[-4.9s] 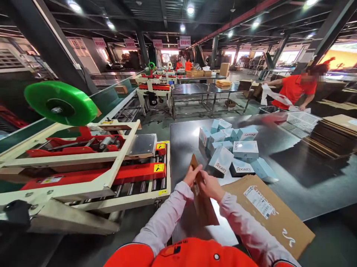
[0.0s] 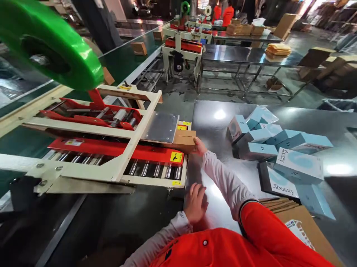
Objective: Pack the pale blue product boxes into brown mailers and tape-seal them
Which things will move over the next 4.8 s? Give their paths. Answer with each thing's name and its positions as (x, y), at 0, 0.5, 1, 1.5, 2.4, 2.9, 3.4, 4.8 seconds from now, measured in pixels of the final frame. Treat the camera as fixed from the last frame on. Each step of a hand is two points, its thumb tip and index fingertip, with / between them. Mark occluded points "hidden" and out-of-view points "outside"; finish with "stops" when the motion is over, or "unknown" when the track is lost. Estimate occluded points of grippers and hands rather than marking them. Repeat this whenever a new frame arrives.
brown cardboard mailer: (304, 236) (310, 266) (269, 254) (225, 249) (249, 259) (255, 210) (227, 198) (236, 205)
pale blue product box: (258, 151) (258, 151) (258, 151) (258, 151) (258, 151) (258, 151) (258, 151) (225, 182)
left hand: (205, 204)/(206, 189) (275, 266)/(262, 256) (250, 209)/(238, 200) (223, 192)/(219, 165) (249, 196)/(247, 189) (226, 228)/(247, 218) (235, 156)/(235, 150) (214, 206)/(209, 182)

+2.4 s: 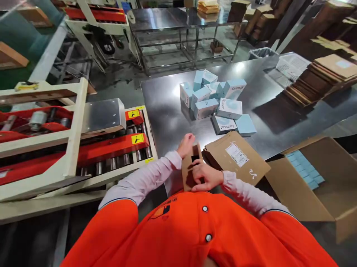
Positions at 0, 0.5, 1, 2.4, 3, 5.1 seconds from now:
brown cardboard mailer: (192, 169) (194, 143) (183, 146) (184, 146) (177, 147) hidden
brown cardboard mailer: (239, 158) (239, 158) (239, 158) (239, 158) (239, 158) (188, 167)
pale blue product box: (206, 108) (206, 108) (206, 108) (186, 142) (180, 140) hidden
left hand: (196, 139)/(196, 136) (179, 163)/(191, 150) (186, 118)/(185, 114) (172, 156)/(163, 142) (177, 143)/(167, 138) unknown
right hand: (191, 192)/(198, 188) (210, 129)/(208, 138) (202, 144)/(201, 144) (205, 138)/(201, 136) (183, 143)/(189, 134) (189, 155)/(187, 147)

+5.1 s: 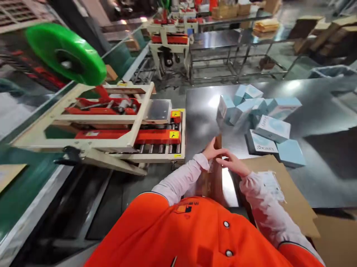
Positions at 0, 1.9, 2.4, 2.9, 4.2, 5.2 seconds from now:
brown cardboard mailer: (214, 172) (217, 148) (215, 153) (216, 152) (206, 145) hidden
brown cardboard mailer: (279, 194) (279, 194) (279, 194) (279, 194) (279, 194) (266, 190)
pale blue product box: (241, 112) (241, 112) (244, 105) (231, 119) hidden hidden
right hand: (218, 161)/(217, 153) (236, 141)/(234, 145) (232, 153)/(231, 147) (237, 148)/(230, 146) unknown

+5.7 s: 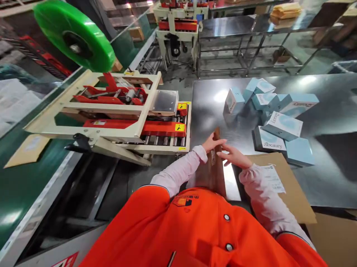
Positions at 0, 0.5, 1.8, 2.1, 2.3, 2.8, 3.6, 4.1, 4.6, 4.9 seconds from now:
brown cardboard mailer: (216, 165) (214, 163) (224, 146) (217, 150) (218, 145) (217, 146) (214, 146) (216, 147) (211, 127) (185, 112)
pale blue product box: (234, 100) (234, 100) (234, 100) (234, 100) (235, 97) (220, 115) (214, 145) (216, 144) hidden hidden
left hand: (223, 140)/(219, 135) (220, 139)/(223, 135) (205, 160)/(214, 164) (214, 121)/(211, 120) (239, 103)/(230, 94) (218, 114)/(221, 97) (213, 156)/(202, 156) (215, 149)/(213, 133) (210, 146)/(209, 134) (203, 150)/(203, 140)
right hand: (219, 155)/(217, 145) (213, 184)/(214, 178) (247, 131)/(244, 137) (241, 140)/(236, 140) (242, 137)/(236, 137) (242, 136)/(236, 136) (222, 147)/(226, 141) (224, 144)/(232, 136) (223, 123)/(221, 125) (194, 110)/(193, 112)

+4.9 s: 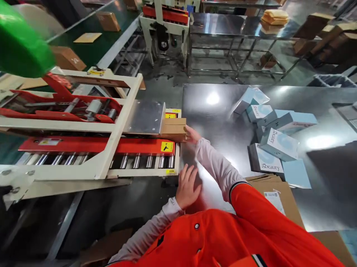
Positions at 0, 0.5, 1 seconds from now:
brown cardboard mailer: (276, 204) (274, 216) (220, 216)
right hand: (185, 127)/(184, 128) (297, 221)/(300, 221) (231, 207)/(228, 189)

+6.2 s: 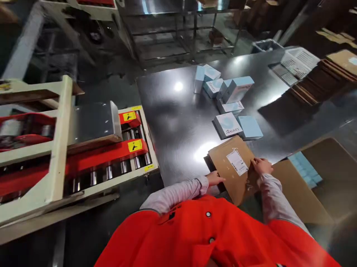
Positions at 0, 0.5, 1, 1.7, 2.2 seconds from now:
brown cardboard mailer: (237, 168) (193, 189) (186, 203) (209, 175) (213, 175)
left hand: (227, 181)/(224, 174) (199, 153)/(183, 140) (197, 151)/(194, 151) (213, 148)/(213, 144) (206, 167)/(214, 151)
right hand: (254, 157)/(253, 161) (196, 174)/(192, 155) (198, 212)/(201, 209) (213, 184)/(218, 184) (223, 135)/(218, 144)

